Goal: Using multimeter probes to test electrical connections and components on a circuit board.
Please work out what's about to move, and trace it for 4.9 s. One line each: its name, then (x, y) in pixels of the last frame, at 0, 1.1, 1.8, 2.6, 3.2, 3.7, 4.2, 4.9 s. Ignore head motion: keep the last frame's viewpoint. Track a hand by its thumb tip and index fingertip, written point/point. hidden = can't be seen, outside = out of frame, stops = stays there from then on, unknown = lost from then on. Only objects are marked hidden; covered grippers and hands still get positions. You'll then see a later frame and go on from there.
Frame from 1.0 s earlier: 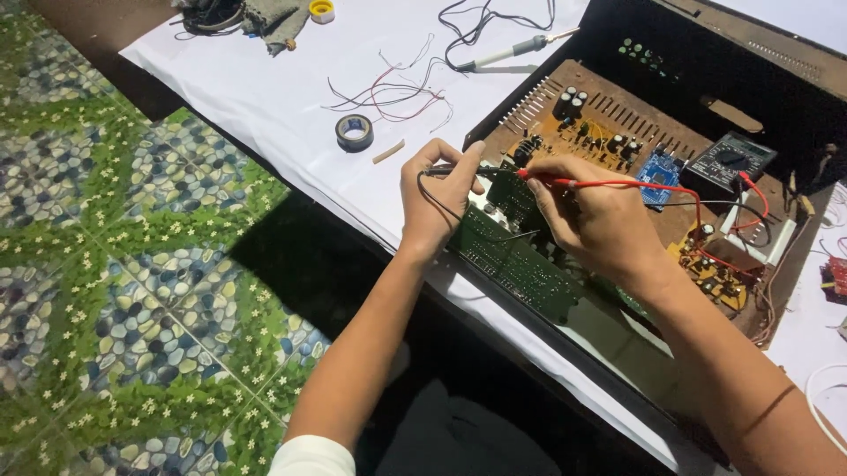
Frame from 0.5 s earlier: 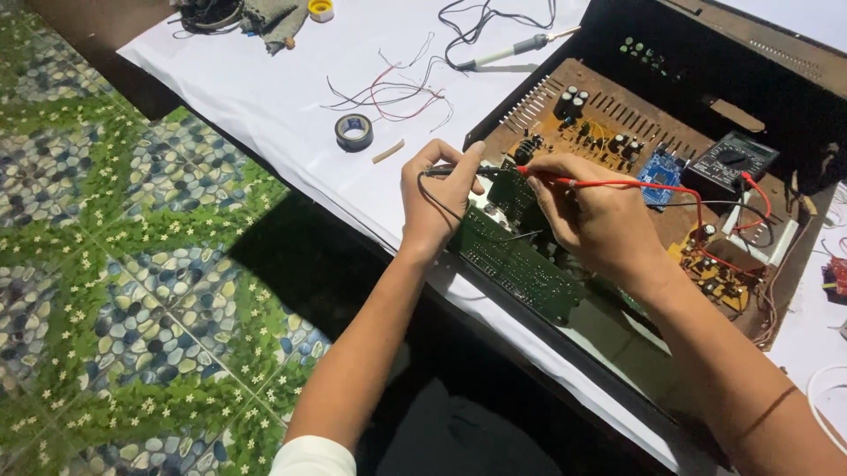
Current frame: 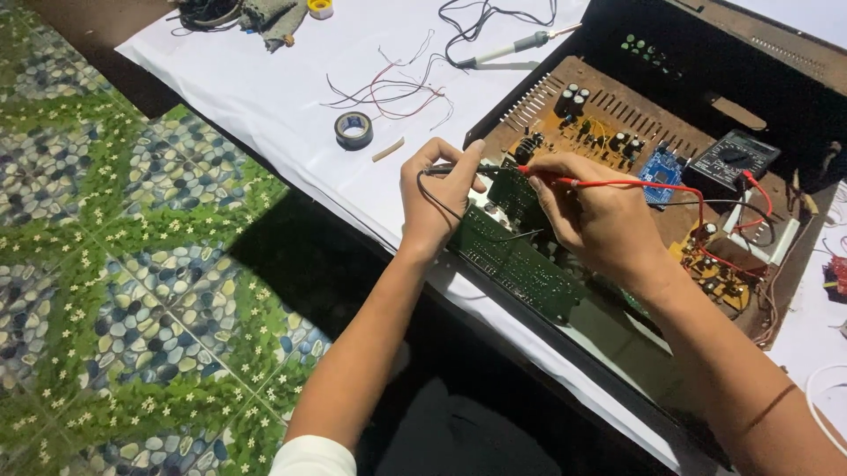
red multimeter probe: (548, 176) (558, 181) (556, 179) (558, 180) (563, 185) stops
right hand: (535, 181)/(527, 167) (544, 188)/(537, 176) (543, 188)/(536, 173) (546, 185)/(540, 174) (548, 186)/(544, 177) stops

